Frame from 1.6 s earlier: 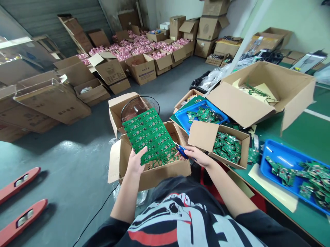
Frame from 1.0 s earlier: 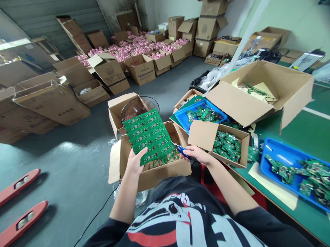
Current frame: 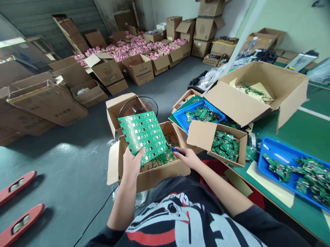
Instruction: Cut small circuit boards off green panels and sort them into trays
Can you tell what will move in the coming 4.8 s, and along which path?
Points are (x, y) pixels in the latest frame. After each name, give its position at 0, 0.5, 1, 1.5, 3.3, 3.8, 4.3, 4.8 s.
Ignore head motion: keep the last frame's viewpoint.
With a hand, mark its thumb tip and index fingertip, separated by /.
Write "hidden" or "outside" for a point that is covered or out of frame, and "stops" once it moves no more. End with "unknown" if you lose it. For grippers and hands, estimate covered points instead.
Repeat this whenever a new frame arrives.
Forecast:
green circuit board panel: (144, 137) (147, 137) (146, 136) (148, 137) (153, 142) (147, 138) (168, 132) (189, 125)
blue-handled cutters: (174, 149) (177, 144) (176, 143) (176, 141) (178, 134) (171, 129) (173, 132) (259, 174)
right hand: (174, 154)/(173, 154) (178, 146)/(177, 154) (176, 147)/(174, 151) (177, 145)/(173, 148) (177, 133)/(174, 138) (169, 132)/(169, 135) (170, 136)/(171, 134) (239, 175)/(240, 169)

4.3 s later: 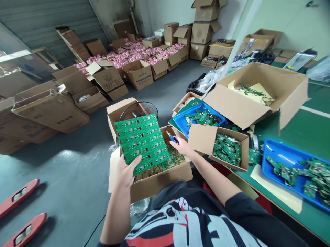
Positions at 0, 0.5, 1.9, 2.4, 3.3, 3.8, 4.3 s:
green circuit board panel: (168, 139) (188, 132) (323, 161) (287, 155) (293, 158) (317, 163) (309, 150)
green circuit board half panel: hidden hidden hidden hidden (305, 139) (291, 144) hidden
blue-handled cutters: (173, 139) (265, 181) hidden hidden outside stops
right hand: (171, 142)/(171, 139) (243, 180)/(244, 174) outside (308, 160)/(307, 161) (299, 157)/(303, 158) outside outside/(323, 152)

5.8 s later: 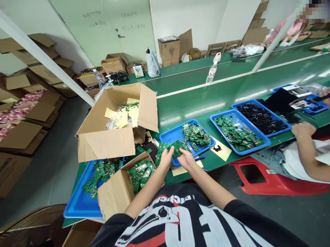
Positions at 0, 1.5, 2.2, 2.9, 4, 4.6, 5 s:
green circuit board panel: (173, 149) (176, 151) (181, 148) (168, 148) (174, 152) (173, 148) (181, 147)
left hand: (172, 146)/(172, 147) (175, 144)/(177, 148) (180, 143)/(178, 141) (169, 159)/(169, 153) (170, 147)/(172, 149) (172, 149)/(174, 152) (180, 139)/(176, 136)
right hand: (179, 149)/(179, 145) (179, 144)/(180, 146) (183, 142)/(183, 143) (171, 154)/(171, 152) (178, 144)/(181, 141) (173, 151)/(176, 150) (183, 141)/(184, 140)

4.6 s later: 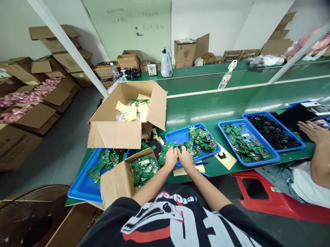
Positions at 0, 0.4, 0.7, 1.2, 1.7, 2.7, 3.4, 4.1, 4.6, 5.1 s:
green circuit board panel: (177, 148) (185, 148) hidden hidden hidden hidden hidden hidden hidden hidden
green circuit board half panel: (163, 155) (163, 155) (169, 155) (173, 154) (175, 146) (175, 152) (181, 147) (178, 152) stops
left hand: (177, 148)/(178, 152) (186, 140)/(182, 136) (170, 149)/(165, 144) (174, 149)/(171, 148) (168, 149)/(169, 148) (172, 153)/(170, 151) (167, 142)/(171, 144) (176, 146)/(175, 145) (180, 154)/(178, 150) (177, 153)/(174, 150)
right hand: (178, 150)/(179, 150) (188, 142)/(189, 141) (184, 152)/(183, 149) (179, 147)/(177, 149) (182, 146)/(178, 143) (179, 147)/(181, 145) (185, 141)/(182, 140) (182, 142)/(183, 146) (181, 146)/(182, 148) (182, 147)/(184, 147)

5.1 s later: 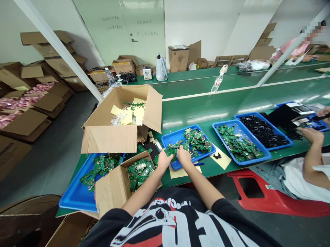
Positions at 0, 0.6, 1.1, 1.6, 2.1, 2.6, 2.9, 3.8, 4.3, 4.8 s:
green circuit board half panel: (173, 152) (174, 154) (172, 154) (172, 156) (171, 152) (162, 159) (164, 156) (171, 153) (170, 156) (169, 156)
left hand: (174, 156)/(171, 153) (174, 151)/(173, 151) (175, 152)/(171, 153) (171, 146)/(172, 152) (170, 149)/(171, 154) (161, 150)/(157, 146) (166, 164)/(162, 152) (174, 157)/(169, 153) stops
right hand: (178, 149)/(180, 149) (176, 144)/(174, 151) (175, 150)/(176, 151) (172, 148)/(171, 152) (173, 152)/(175, 152) (181, 153)/(181, 151) (176, 157)/(175, 156) (175, 149)/(180, 154) (175, 150)/(178, 153) (174, 151)/(175, 154)

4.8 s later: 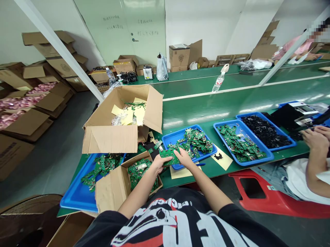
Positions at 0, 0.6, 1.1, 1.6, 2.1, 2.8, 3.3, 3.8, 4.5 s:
green circuit board half panel: (170, 156) (170, 155) (171, 157) (172, 155) (172, 152) (172, 153) (177, 155) (178, 152) hidden
left hand: (173, 157)/(172, 153) (174, 158)/(171, 154) (170, 150)/(171, 151) (172, 152)/(172, 157) (168, 153)/(167, 154) (171, 153)/(174, 156) (175, 154)/(175, 156) (180, 157)/(176, 148) (168, 164)/(164, 154)
right hand: (174, 151)/(176, 155) (176, 152)/(177, 153) (173, 149)/(174, 152) (174, 153)/(177, 153) (177, 154)/(179, 154) (173, 154)/(175, 158) (178, 154)/(179, 156) (181, 153)/(182, 149) (187, 159)/(186, 155)

